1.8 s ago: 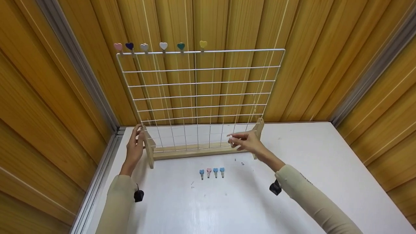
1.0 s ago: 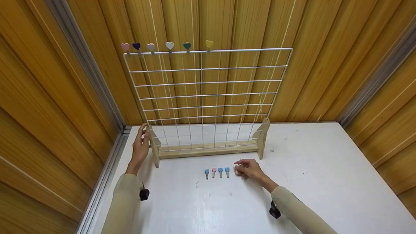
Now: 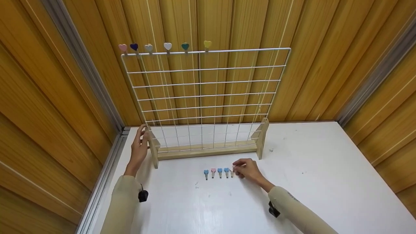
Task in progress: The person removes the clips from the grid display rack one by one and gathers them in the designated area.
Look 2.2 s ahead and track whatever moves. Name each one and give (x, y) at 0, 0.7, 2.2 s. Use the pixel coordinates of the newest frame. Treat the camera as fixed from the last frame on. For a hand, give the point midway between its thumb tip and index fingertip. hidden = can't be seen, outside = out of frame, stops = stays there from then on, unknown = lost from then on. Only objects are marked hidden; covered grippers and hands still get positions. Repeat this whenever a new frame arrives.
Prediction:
right hand: (237, 169) (239, 135) (207, 47)

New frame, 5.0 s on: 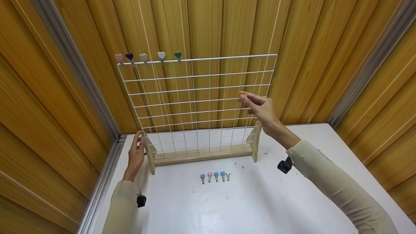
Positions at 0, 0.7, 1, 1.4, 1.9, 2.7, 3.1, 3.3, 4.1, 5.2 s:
yellow heart clip: (242, 97) (243, 108) (242, 122) (243, 134) (242, 152) (236, 171) stops
right hand: (244, 98) (244, 110) (243, 123) (245, 136) (244, 153) (238, 173) (237, 174) (237, 174) (240, 164) (219, 121)

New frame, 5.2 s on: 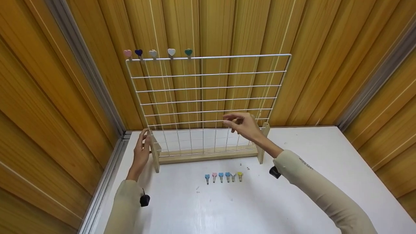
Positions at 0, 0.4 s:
right hand: (227, 122) (212, 90)

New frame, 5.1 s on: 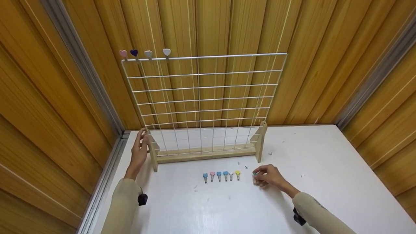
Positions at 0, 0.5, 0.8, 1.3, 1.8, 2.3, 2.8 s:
green heart clip: (255, 175) (250, 174) (247, 172) stops
right hand: (258, 177) (253, 176) (249, 173) (248, 172) (251, 160) (235, 134) (199, 89)

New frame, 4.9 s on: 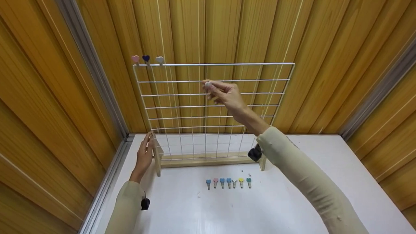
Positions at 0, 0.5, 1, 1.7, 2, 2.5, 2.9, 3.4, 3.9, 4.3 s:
white heart clip: (208, 86) (252, 116) (268, 137) (269, 167) (265, 179) (257, 181) stops
right hand: (209, 86) (251, 117) (270, 139) (270, 167) (266, 179) (259, 184) (258, 183) (260, 178) (237, 151) (211, 125)

